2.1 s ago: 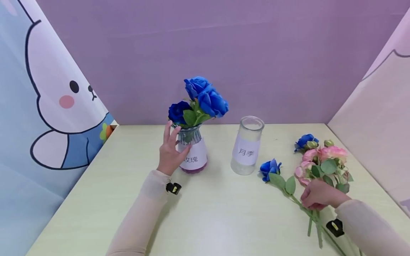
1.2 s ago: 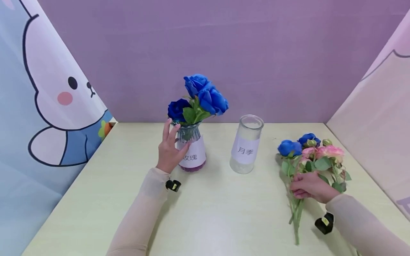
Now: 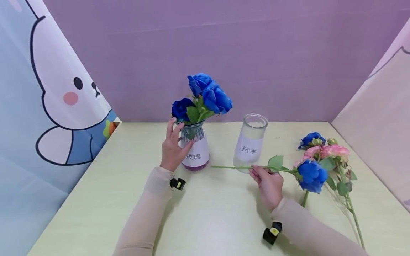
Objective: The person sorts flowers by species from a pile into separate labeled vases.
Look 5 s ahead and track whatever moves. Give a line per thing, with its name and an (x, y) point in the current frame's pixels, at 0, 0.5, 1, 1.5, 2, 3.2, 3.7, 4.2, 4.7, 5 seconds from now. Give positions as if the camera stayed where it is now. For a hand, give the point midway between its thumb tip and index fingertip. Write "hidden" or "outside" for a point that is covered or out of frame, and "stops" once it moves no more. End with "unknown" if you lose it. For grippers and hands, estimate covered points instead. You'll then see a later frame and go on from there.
blue rose: (297, 173) (285, 171) (289, 162) (299, 137) (298, 106) (234, 76) (221, 85) (224, 81) (220, 89) (224, 89)
right hand: (253, 166) (248, 156) (251, 139) (250, 126) (246, 111) (212, 110) (200, 115) (200, 111) (198, 117) (211, 111)

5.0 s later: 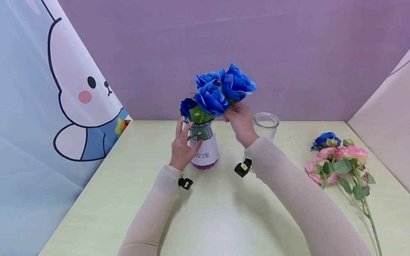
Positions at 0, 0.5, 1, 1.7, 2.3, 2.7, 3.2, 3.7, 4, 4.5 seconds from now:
blue rose: (234, 87) (228, 93) (226, 97) stops
short pink flower sprig: (322, 166) (322, 166) (322, 166) (322, 166) (322, 166) (322, 166) (328, 166) (326, 150) (335, 142) (362, 152)
left hand: (196, 132) (195, 132) (195, 131) (205, 137) (249, 132) (259, 129) (264, 132) stops
right hand: (221, 110) (215, 112) (216, 118) (265, 162) (326, 184) (326, 187) (320, 189) (315, 178) (315, 169) (329, 159)

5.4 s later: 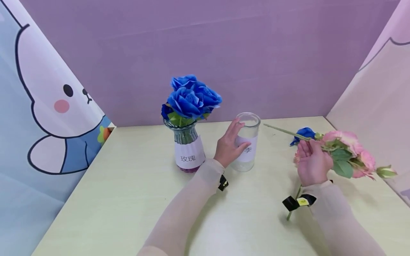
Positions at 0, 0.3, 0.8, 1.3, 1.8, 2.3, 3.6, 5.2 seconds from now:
short pink flower sprig: (340, 149) (342, 131) (333, 91) (299, 71) (267, 75) (238, 82) (254, 104) (254, 104)
right hand: (312, 139) (308, 124) (291, 103) (272, 100) (254, 111) (241, 114) (271, 126) (338, 206)

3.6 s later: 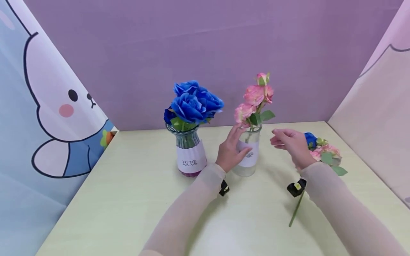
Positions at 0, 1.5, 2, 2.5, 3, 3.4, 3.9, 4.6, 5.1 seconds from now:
long pink flower sprig: (327, 156) (327, 156) (329, 171) (324, 160) (334, 154) (342, 161) (351, 169) (376, 190) (385, 186)
right hand: (272, 131) (342, 211) (339, 211) (321, 198) (304, 183) (302, 175) (301, 172) (316, 164) (323, 156)

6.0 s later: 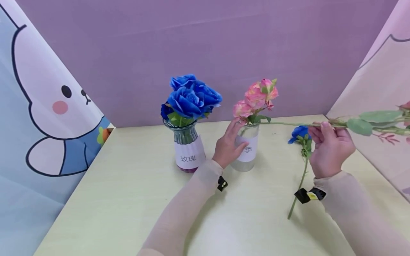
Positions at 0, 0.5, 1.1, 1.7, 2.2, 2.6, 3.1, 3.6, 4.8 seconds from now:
long pink flower sprig: (379, 127) (376, 110) (340, 71) (306, 63) (295, 61) (279, 62) (277, 66) (289, 67) (280, 87)
right hand: (324, 120) (310, 113) (277, 102) (262, 105) (259, 109) (254, 112) (255, 111) (253, 114) (251, 123)

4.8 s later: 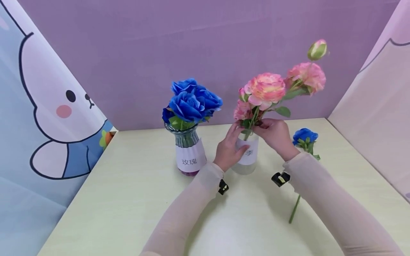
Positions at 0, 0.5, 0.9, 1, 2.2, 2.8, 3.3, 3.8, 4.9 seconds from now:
blue rose: (306, 144) (306, 144) (306, 144) (306, 144) (306, 144) (305, 145) (304, 146) (321, 149) (279, 180)
left hand: (246, 137) (246, 137) (246, 137) (245, 138) (174, 134) (180, 136) stops
right hand: (252, 126) (262, 115) (262, 118) (265, 123) (313, 161) unknown

